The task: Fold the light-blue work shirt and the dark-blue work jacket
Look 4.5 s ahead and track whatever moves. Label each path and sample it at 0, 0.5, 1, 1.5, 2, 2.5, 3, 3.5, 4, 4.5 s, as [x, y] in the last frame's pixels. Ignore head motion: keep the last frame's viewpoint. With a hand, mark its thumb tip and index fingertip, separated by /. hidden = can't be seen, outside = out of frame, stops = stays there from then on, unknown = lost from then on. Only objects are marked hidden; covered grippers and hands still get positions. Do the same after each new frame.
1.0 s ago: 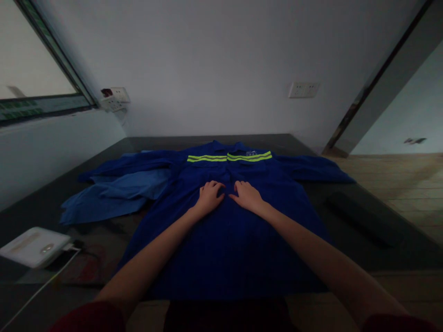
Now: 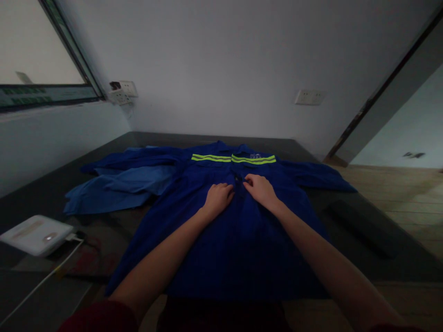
right hand: [244, 185]/[243, 183] [240, 195]/[239, 191] [243, 191]/[240, 190] [242, 194]/[237, 192] [240, 195]/[235, 191] [241, 194]/[237, 194] [240, 196]/[236, 196] [238, 197]/[238, 198] [237, 196]/[238, 199] [238, 192]/[238, 197]

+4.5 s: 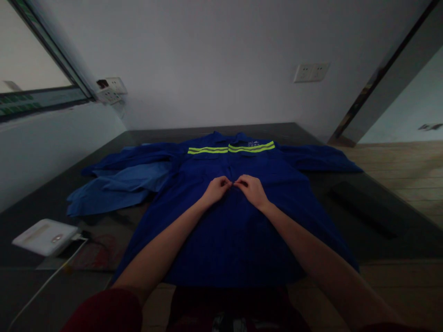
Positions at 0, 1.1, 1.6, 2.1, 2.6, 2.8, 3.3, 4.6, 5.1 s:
dark-blue work jacket with reflective stripes: [232, 194] [232, 193] [232, 194] [231, 193] [231, 194] [231, 194] [232, 184] stops
left hand: [231, 183]/[230, 188] [234, 187]/[231, 189] [231, 184]/[231, 186] [232, 184]/[233, 186] [229, 199]/[228, 192] [227, 206]/[229, 192] [228, 189]/[229, 178] [232, 197]/[229, 198] [233, 198]/[230, 197]
right hand: [235, 182]/[236, 187] [235, 180]/[239, 184] [239, 180]/[237, 180] [237, 182]/[235, 184] [243, 195]/[242, 191] [247, 203]/[248, 191] [247, 185]/[246, 176] [253, 190]/[250, 179] [243, 190]/[245, 187]

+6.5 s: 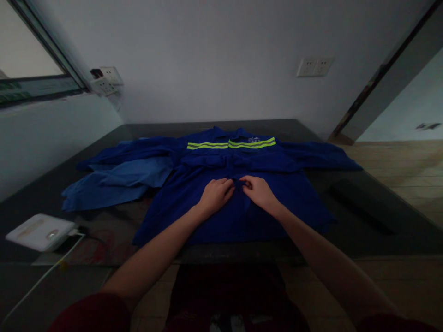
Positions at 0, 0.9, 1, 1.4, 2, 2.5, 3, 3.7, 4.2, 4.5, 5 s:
right hand: [245, 187]/[238, 182] [241, 180]/[237, 187] [241, 183]/[236, 184] [240, 186]/[236, 189] [236, 189]/[236, 191] [237, 188]/[238, 191] [236, 182]/[239, 185] [236, 180]/[239, 184] [237, 181]/[237, 183] [237, 182]/[240, 185] [236, 184]/[234, 186]

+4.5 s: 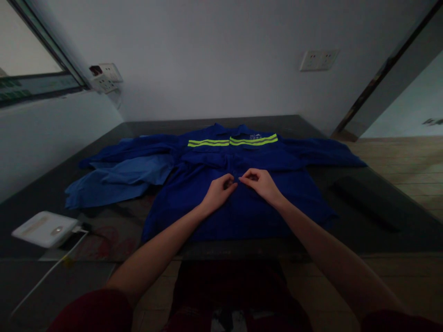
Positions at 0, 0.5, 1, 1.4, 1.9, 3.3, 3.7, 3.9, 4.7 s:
left hand: [237, 184]/[236, 185] [237, 182]/[233, 185] [230, 176]/[229, 177] [235, 185]/[234, 187] [241, 206]/[240, 199] [241, 192]/[239, 195] [236, 185]/[235, 189] stops
right hand: [238, 179]/[242, 182] [238, 181]/[236, 183] [227, 212]/[231, 203] [243, 193]/[241, 186] [252, 184]/[250, 182] [243, 178]/[235, 172] [240, 183]/[238, 178] [241, 183]/[238, 180] [240, 179]/[237, 185]

